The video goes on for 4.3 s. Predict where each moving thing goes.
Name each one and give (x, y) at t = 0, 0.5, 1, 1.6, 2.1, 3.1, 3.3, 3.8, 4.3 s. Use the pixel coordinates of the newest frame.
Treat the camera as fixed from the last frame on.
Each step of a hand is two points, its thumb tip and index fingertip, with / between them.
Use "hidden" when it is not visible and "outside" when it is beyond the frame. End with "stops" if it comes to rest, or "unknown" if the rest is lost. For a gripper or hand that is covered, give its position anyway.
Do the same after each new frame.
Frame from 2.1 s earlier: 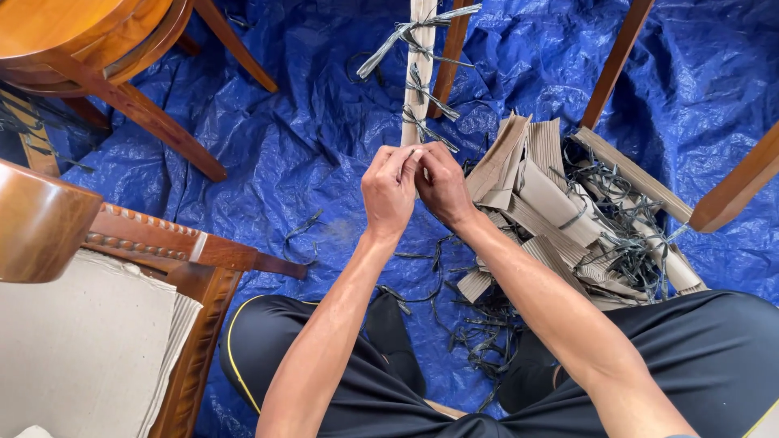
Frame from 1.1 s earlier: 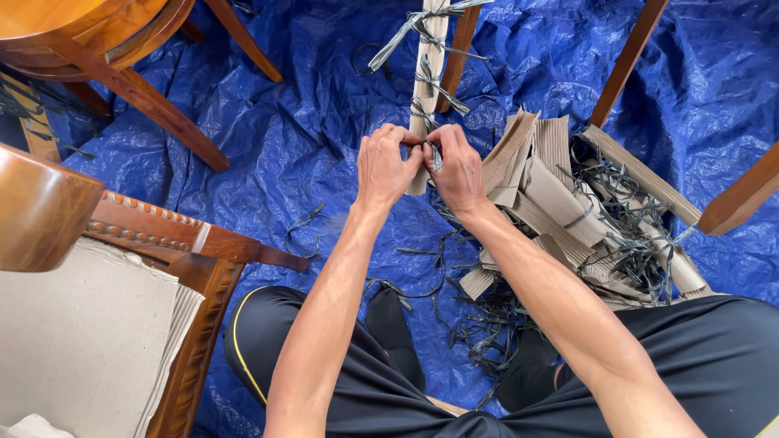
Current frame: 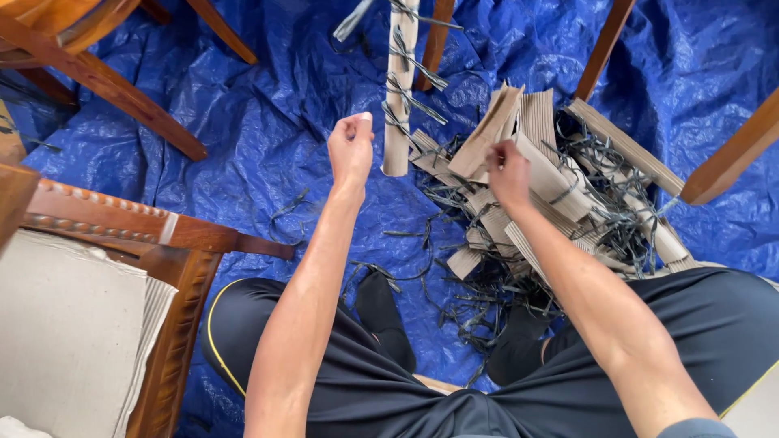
dark gray plastic tie string: hidden hidden hidden (442, 177) (413, 154) (407, 153) (403, 156) (393, 177) (385, 182)
left hand: (368, 117)/(369, 120) (375, 133)/(375, 131) (375, 133)/(378, 132) (376, 137)/(376, 132) (379, 134)/(378, 140) (379, 139)/(384, 151) (380, 149)/(372, 153) (367, 149)/(359, 152) (391, 159)/(386, 173)
right hand: (488, 152)/(490, 152) (483, 202)/(484, 201) (471, 231)/(467, 226) (444, 176)/(446, 176) (429, 139)/(425, 142) (420, 150)/(412, 150) (428, 148)/(425, 153) (397, 186)/(393, 193) (387, 191)/(389, 187)

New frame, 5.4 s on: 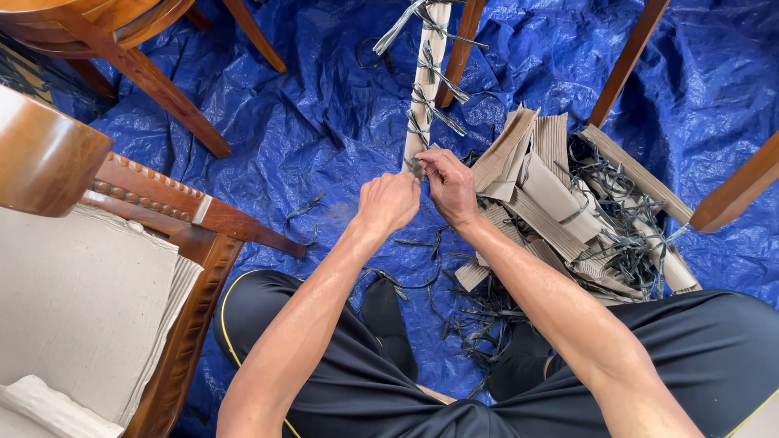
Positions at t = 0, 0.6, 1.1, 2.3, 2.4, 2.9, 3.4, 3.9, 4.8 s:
dark gray plastic tie string: (414, 165) (422, 161) (422, 161) (416, 159) (413, 157) (418, 154) (418, 154) (422, 150) (417, 155)
left hand: (415, 181)/(406, 193) (414, 138)/(419, 150) (415, 153)/(407, 161) (374, 144)/(387, 150) (375, 144)/(387, 149) (379, 143)/(391, 150) (404, 158)/(405, 167) (426, 148)/(422, 148) (411, 143)/(410, 154)
right hand: (426, 163)/(421, 155) (418, 168)/(418, 165) (425, 168)/(428, 159) (441, 173)/(439, 172) (428, 177)/(424, 175) (434, 154)/(430, 158) (424, 152)/(425, 153) (418, 161)/(418, 155) (423, 154)/(426, 149)

